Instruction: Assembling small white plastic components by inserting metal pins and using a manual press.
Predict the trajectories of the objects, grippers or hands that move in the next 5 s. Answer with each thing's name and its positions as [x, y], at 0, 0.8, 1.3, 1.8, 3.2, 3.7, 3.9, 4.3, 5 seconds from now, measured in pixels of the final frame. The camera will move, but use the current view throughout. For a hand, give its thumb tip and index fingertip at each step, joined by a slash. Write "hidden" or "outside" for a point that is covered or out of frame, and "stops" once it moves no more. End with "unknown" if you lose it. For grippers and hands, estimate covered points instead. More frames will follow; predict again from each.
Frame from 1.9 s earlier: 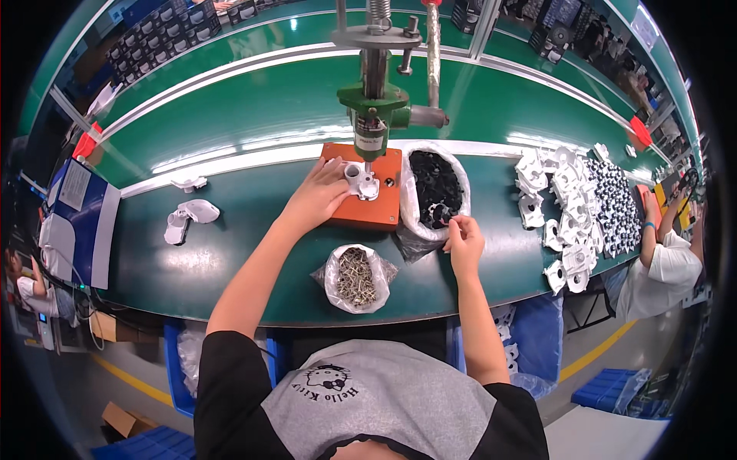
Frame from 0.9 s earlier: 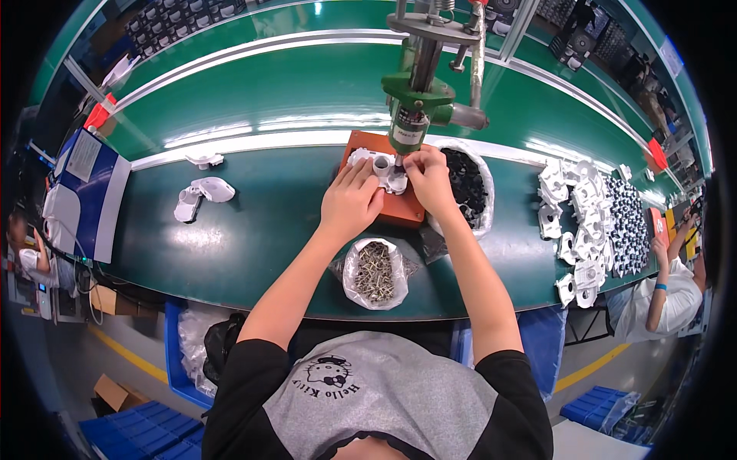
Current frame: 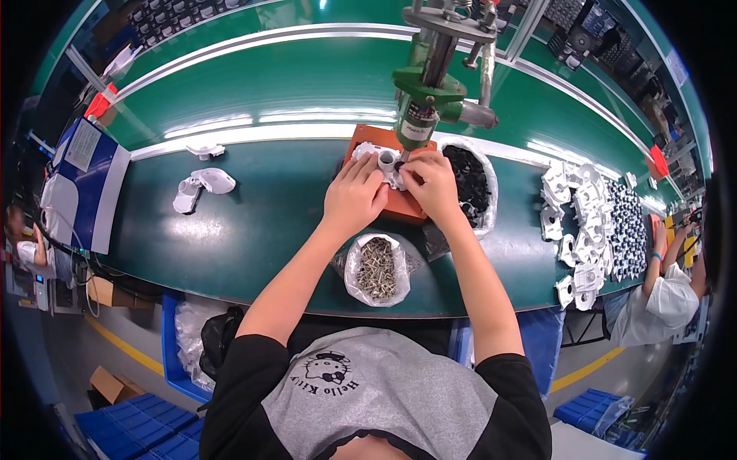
right hand: [405, 172]/[407, 167] [387, 252]/[385, 246] [376, 245]/[376, 242] [375, 246]/[378, 245] [381, 248]/[379, 241] [420, 171]/[414, 167] [414, 159]/[412, 151] [410, 161]/[406, 158] [408, 157]/[403, 152]

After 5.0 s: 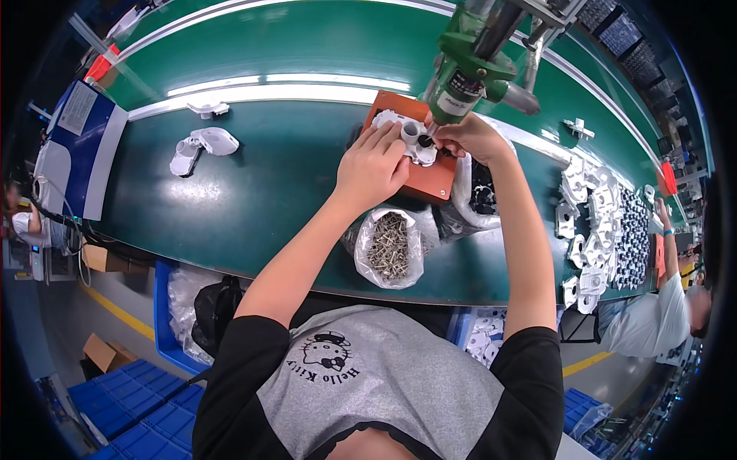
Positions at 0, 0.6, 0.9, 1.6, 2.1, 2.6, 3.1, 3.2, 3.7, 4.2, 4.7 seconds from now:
white plastic housing assembly: [411, 137] [410, 135] [405, 134] [407, 139] [416, 140] [417, 139] [420, 141] [422, 145] [391, 141] [361, 104] [346, 56]
press lever with red handle: [534, 55] [534, 55] [538, 43] [560, 178] [630, 135] [546, 39] stops
white plastic base with hole: [565, 221] [565, 221] [565, 221] [565, 221] [565, 221] [561, 221] [557, 222] [550, 217] [539, 215] stops
left hand: [402, 156]/[397, 147] [403, 157]/[396, 146] [404, 159]/[399, 148] [409, 158]/[406, 146] [406, 155]/[404, 143] [402, 156]/[398, 140] [405, 144]/[406, 116] [413, 145]/[413, 122] [414, 126]/[393, 104] [353, 77]/[337, 71] [355, 74]/[330, 56]
right hand: [433, 131]/[427, 125] [447, 118]/[444, 115] outside [571, 320]/[591, 296] unknown

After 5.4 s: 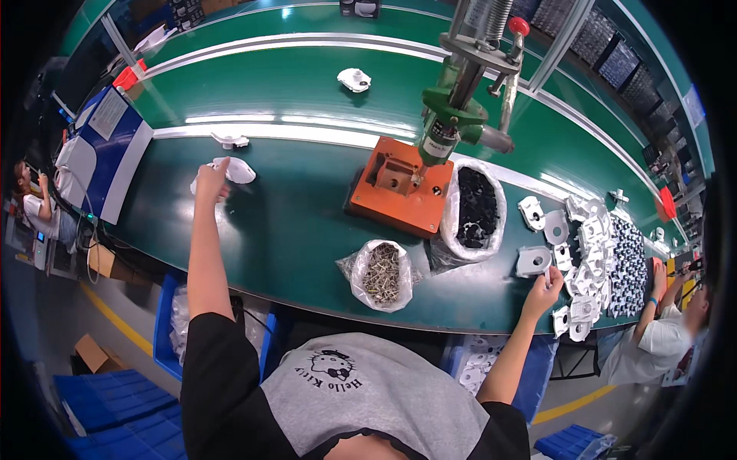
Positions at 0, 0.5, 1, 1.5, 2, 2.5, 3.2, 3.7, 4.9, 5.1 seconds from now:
white plastic cover with tube: [236, 170] [299, 183] [409, 258] [406, 263] [408, 264] [416, 265] [402, 186] [421, 183] [406, 180] [408, 179]
white plastic ribbed base: [549, 276] [550, 258] [421, 261] [417, 272] [429, 275] [421, 271] hidden hidden hidden hidden
white plastic base with hole: [533, 261] [513, 272] [506, 279] stops
left hand: [225, 158]/[214, 169] [282, 179]/[290, 163] [394, 255]/[410, 240] [398, 255]/[409, 244] [401, 255]/[413, 250] [403, 259]/[406, 255] [378, 200]/[382, 188] [392, 191]/[395, 184] [393, 196]/[393, 188] [396, 196]/[396, 187]
right hand: [543, 275]/[549, 268] [565, 260]/[569, 253] [440, 242]/[432, 227] [427, 251]/[416, 241] [441, 251]/[429, 245] [424, 254]/[432, 225] [491, 230]/[497, 222] [486, 230]/[489, 228] [493, 225]/[495, 222] [468, 213]/[468, 210]

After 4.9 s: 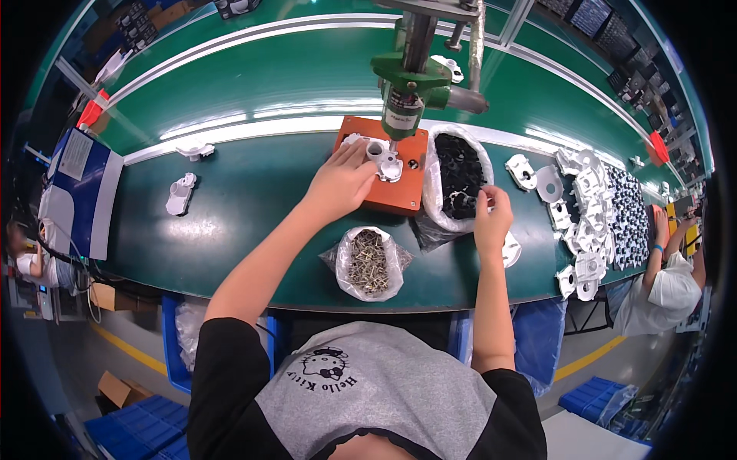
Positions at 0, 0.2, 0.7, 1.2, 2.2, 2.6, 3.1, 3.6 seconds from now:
right hand: [483, 192]/[485, 188] [454, 183]/[454, 179] [400, 153]/[404, 153] [397, 154]/[406, 143] [384, 252]/[380, 246] [380, 254]/[377, 248] stops

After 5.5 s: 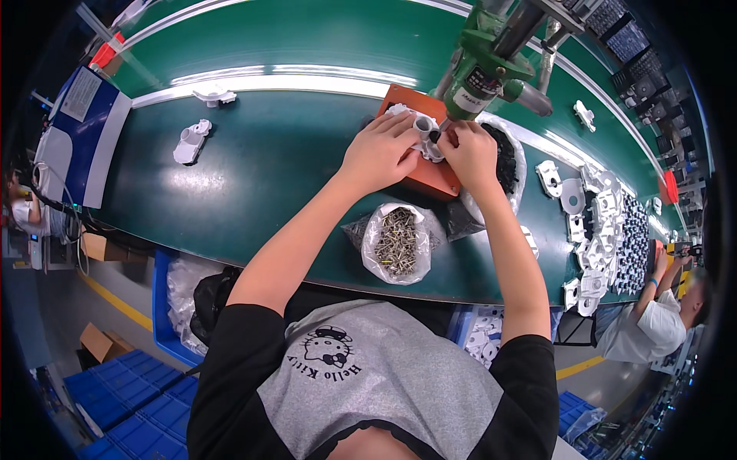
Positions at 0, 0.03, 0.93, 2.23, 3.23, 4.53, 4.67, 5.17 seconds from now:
metal pin: [441, 132] [441, 132] [433, 161] [442, 141] [445, 134] hidden hidden hidden
right hand: [443, 134]/[450, 130] [443, 134]/[450, 130] [443, 158]/[450, 157] [445, 146]/[448, 141] [448, 136]/[449, 139] [546, 55]/[532, 52] [575, 13]/[561, 7] outside

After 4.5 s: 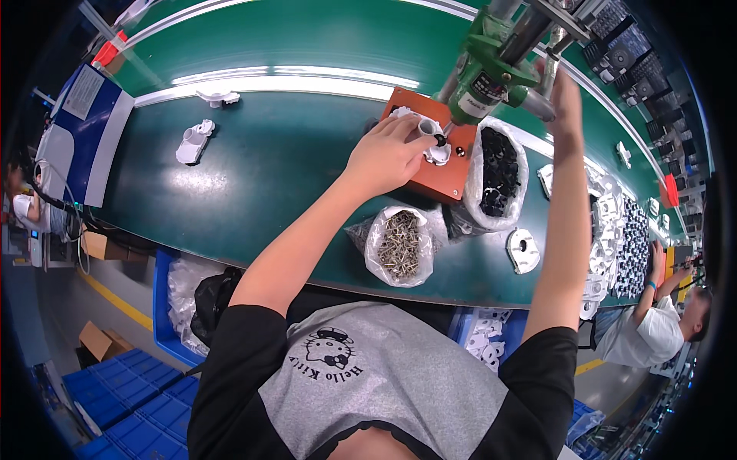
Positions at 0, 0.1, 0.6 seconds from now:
right hand: [548, 60]/[535, 57] [578, 19]/[564, 12] outside

